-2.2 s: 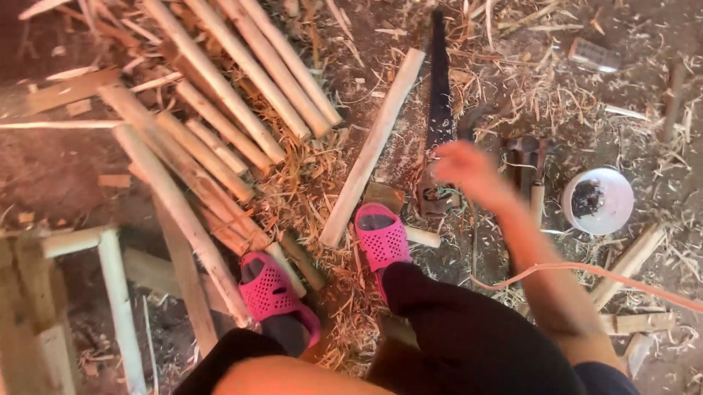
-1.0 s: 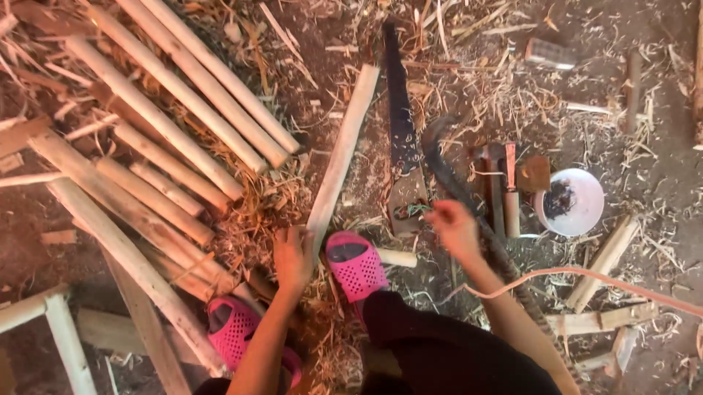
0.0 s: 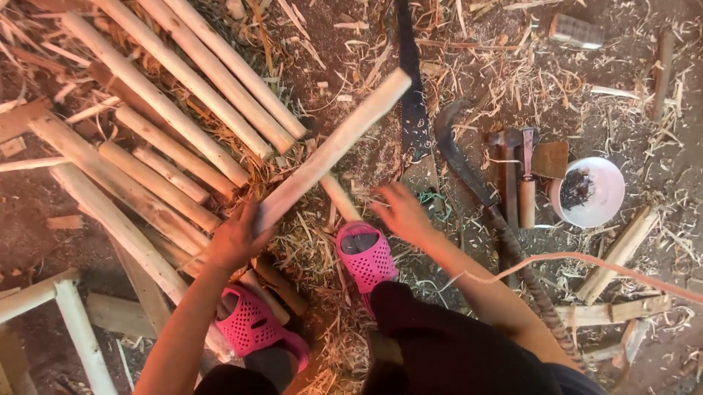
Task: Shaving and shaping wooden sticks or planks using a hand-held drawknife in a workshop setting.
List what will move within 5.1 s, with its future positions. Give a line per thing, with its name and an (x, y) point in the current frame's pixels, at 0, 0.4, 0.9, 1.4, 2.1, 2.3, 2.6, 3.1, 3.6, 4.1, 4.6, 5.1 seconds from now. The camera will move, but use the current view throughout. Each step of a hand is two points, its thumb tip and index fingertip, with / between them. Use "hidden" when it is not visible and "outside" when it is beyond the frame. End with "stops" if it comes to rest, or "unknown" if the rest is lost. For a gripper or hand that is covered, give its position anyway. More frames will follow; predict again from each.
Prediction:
long pale wooden plank: (327, 154) (308, 182) (296, 186) (296, 186) (296, 186) (308, 194) (294, 152) (260, 190) stops
curved billhook knife: (477, 189) (477, 189) (477, 189) (451, 177) (442, 177) (443, 175) (444, 174) (439, 176) (429, 181) (385, 198) hidden hidden
short dark bark-covered stick: (280, 285) (280, 285) (280, 285) (292, 276) (294, 171) (306, 184) (270, 185) (331, 189) (347, 175) (336, 191) stops
left hand: (272, 233)/(257, 209) (241, 243)/(224, 214) (248, 294)/(247, 266) (285, 286)/(278, 286) (300, 211)/(274, 177) (306, 217)/(286, 192) (286, 215)/(262, 203) (333, 207)/(316, 196) (349, 190)/(334, 183) (344, 197)/(325, 184) (341, 199)/(328, 186) (343, 199)/(331, 187)
right hand: (375, 206)/(378, 192) (391, 225)/(392, 207) (394, 211)/(397, 194) (445, 188)/(456, 170) (432, 186)/(439, 182) (436, 184)/(443, 177) (440, 186)/(449, 174) (437, 189)/(443, 178) (432, 192)/(434, 182) (394, 215)/(396, 220) (373, 221)/(382, 223) (377, 222)/(380, 216)

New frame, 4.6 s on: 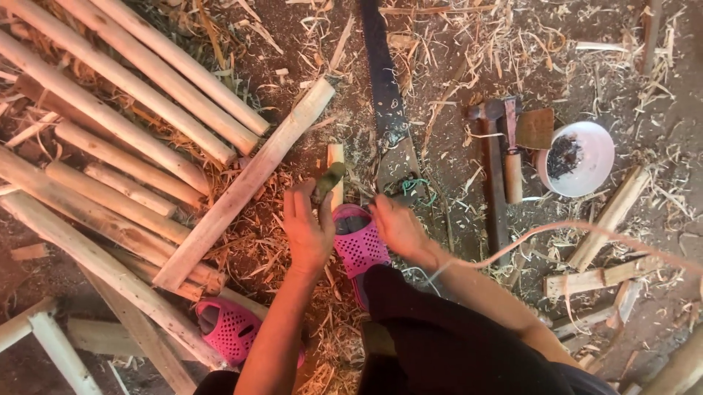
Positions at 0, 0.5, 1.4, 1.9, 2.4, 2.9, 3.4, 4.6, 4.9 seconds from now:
curved billhook knife: hidden hidden (385, 174) (392, 167) (391, 166) (412, 138) (421, 144) (425, 146) (428, 151)
short dark bark-covered stick: (327, 182) (330, 179) (313, 190) (326, 191) (322, 182) stops
short peeled wooden peg: (244, 302) (244, 302) hidden hidden hidden (246, 311) (277, 279) (297, 179) (304, 189)
left hand: (329, 193)/(315, 180) (332, 192)/(318, 181) (299, 169)/(293, 161) (327, 159)/(323, 149) (322, 161)/(316, 149) (221, 301)/(200, 306) (282, 277)/(263, 263) (308, 168)/(286, 156) (322, 181)/(301, 170)
right hand: (367, 212)/(376, 213) (371, 212)/(374, 206) (388, 186)/(393, 193) (393, 176)/(397, 195) (394, 176)/(396, 195) (416, 154)/(417, 158) (425, 163)/(435, 148) (428, 167)/(435, 148) (405, 171)/(407, 158)

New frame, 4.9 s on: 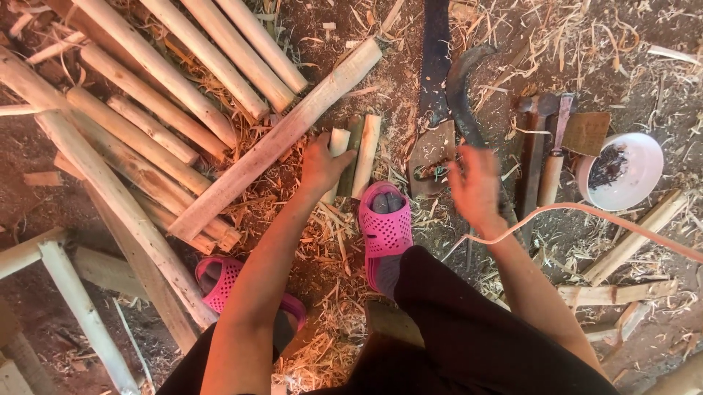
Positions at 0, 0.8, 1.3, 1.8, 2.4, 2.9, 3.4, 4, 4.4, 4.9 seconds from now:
short dark bark-covered stick: (351, 157) (283, 202) (155, 362) (165, 357) (175, 352) (175, 352) (175, 352) (175, 352) (175, 352) hidden
short peeled wooden peg: (366, 156) (357, 147) (364, 149) (374, 145) (360, 155) (359, 151) (367, 146) (313, 159) (264, 182) (127, 118)
short peeled wooden peg: (335, 162) (261, 212) (129, 367) (130, 150) (181, 152) (233, 155) (322, 170) (272, 192) (238, 215) (87, 153)
short peeled wooden peg: (154, 129) (154, 129) (154, 129) (154, 129) (129, 107) (260, 130) (347, 146) (292, 162) (258, 191) (136, 128)
left hand: (356, 157)/(334, 141) (293, 227)/(274, 206) (170, 346)/(165, 325) (160, 159)/(135, 157) (148, 128)/(138, 128) (253, 136)/(239, 124) (351, 161)/(341, 142) (314, 183)/(297, 159) (289, 201)/(257, 164) (132, 152)/(105, 145)
right hand: (450, 163)/(455, 148) (351, 151)/(363, 146) (358, 153)/(362, 135) (369, 140)/(369, 124) (353, 152)/(351, 136) (357, 153)/(351, 130) (361, 145)/(356, 123) (296, 163)/(302, 141) (261, 175)/(258, 159) (327, 160)/(318, 159)

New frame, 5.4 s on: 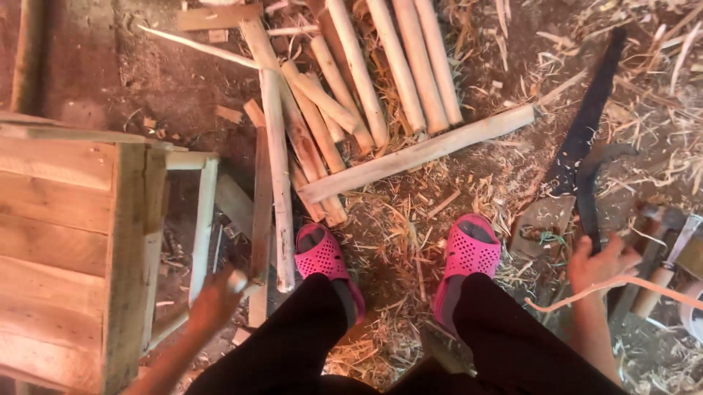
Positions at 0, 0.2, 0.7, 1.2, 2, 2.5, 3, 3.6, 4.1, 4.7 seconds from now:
long pale wooden plank: (417, 154) (417, 154) (417, 154) (417, 154) (417, 154) (417, 154) (441, 171) stops
curved billhook knife: (590, 225) (585, 216) (582, 213) (586, 221) (554, 221) (595, 240) (589, 252) stops
hand saw with wooden handle: (571, 154) (571, 154) (571, 154) (571, 154) (571, 154) (571, 154) (566, 176) (571, 190) stops
short dark bark-covered stick: hidden hidden (233, 265) (406, 213) (464, 190) (449, 201) (449, 201) (460, 198) (498, 207) (500, 204)
short peeled wooden peg: (236, 283) (241, 294) (223, 275) (395, 212) (469, 218) (450, 218) (450, 218) (460, 216) (494, 196) (504, 188)
left hand: (244, 291)/(238, 270) (243, 311)/(235, 274) (244, 289)/(226, 264) (409, 215)/(412, 206) (478, 201)/(468, 185) (456, 200)/(452, 171) (437, 189)/(442, 161) (449, 234)/(454, 196) (499, 196)/(506, 217) (511, 193)/(519, 207)
right hand: (583, 238)/(605, 230) (573, 238)/(595, 231) (574, 227)/(595, 222) (577, 236)/(592, 233) (558, 227)/(568, 214) (598, 247)/(618, 238) (501, 263)/(520, 245) (520, 248)/(524, 240) (526, 184)/(526, 163) (525, 181)/(523, 163)

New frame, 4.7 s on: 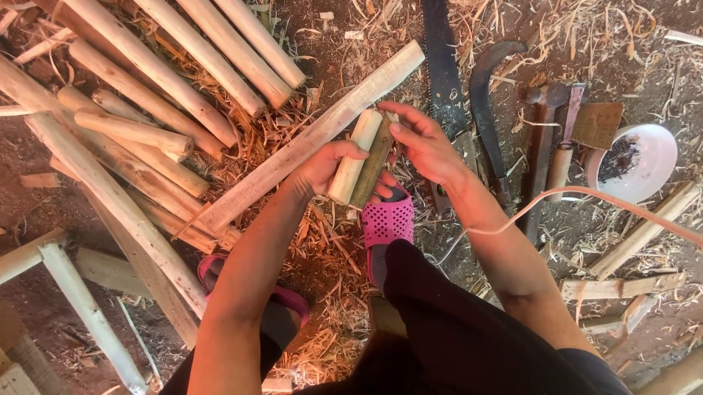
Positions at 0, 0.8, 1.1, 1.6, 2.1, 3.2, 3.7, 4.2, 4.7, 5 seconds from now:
long pale wooden plank: (312, 137) (312, 137) (312, 137) (312, 137) (312, 137) (297, 148) (301, 150) (298, 157) stops
hand saw with wooden handle: (446, 101) (446, 101) (446, 101) (446, 101) (446, 101) (449, 95) (451, 105) (474, 108) (447, 101) (444, 104)
short dark bark-covered stick: (373, 161) (374, 163) (375, 162) (377, 168) (386, 139) (362, 91) (361, 92) (362, 105) (359, 105) (369, 110)
short peeled wooden peg: (355, 157) (357, 156) (356, 156) (356, 173) (363, 162) (363, 114) (364, 116) (363, 128) (365, 127) (369, 134)
left hand: (371, 153)/(391, 159) (374, 155)/(391, 163) (367, 155)/(386, 167) (369, 188)/(388, 175) (368, 196)/(375, 161) (341, 114)/(339, 88) (343, 112)/(340, 90) (344, 126)/(346, 102) (342, 124)/(342, 104) (350, 121)/(351, 105)
right hand: (389, 124)/(380, 102) (392, 126)/(382, 106) (410, 125)/(396, 112) (396, 150)/(398, 167) (435, 150)/(435, 166) (428, 200)/(444, 193) (448, 219)/(471, 213) (501, 203)/(499, 202) (444, 214)/(460, 199) (447, 196)/(476, 193)

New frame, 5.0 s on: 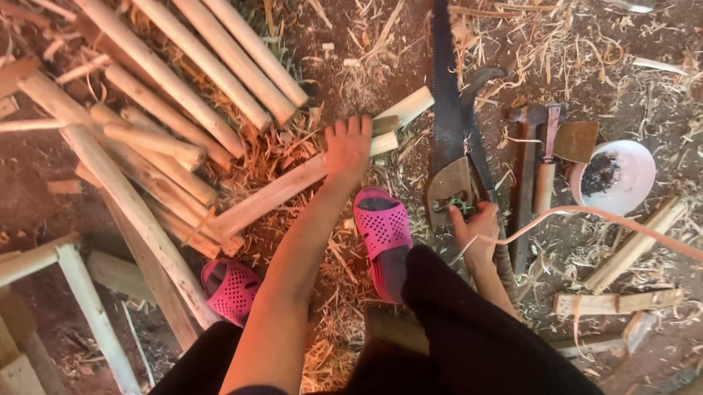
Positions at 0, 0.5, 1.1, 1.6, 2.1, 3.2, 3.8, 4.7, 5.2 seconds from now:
hand saw with wooden handle: (448, 126) (454, 133) (467, 127) (460, 129) (403, 147) (393, 136) (393, 130) (391, 118) (387, 112)
left hand: (362, 135)/(364, 121) (360, 134)/(359, 120) (353, 137)/(352, 123) (353, 142)/(355, 125) (362, 146)/(361, 125) (368, 150)/(359, 124) (370, 152)/(358, 126) (371, 152)/(361, 124) (373, 142)/(360, 123)
right hand: (450, 207)/(479, 206) (463, 210)/(471, 208) (496, 199)/(496, 209) (463, 211)/(468, 215) (442, 213)/(441, 232) (426, 209)/(425, 228) (428, 205)/(432, 224) (426, 187)/(425, 208) (422, 182)/(422, 204)

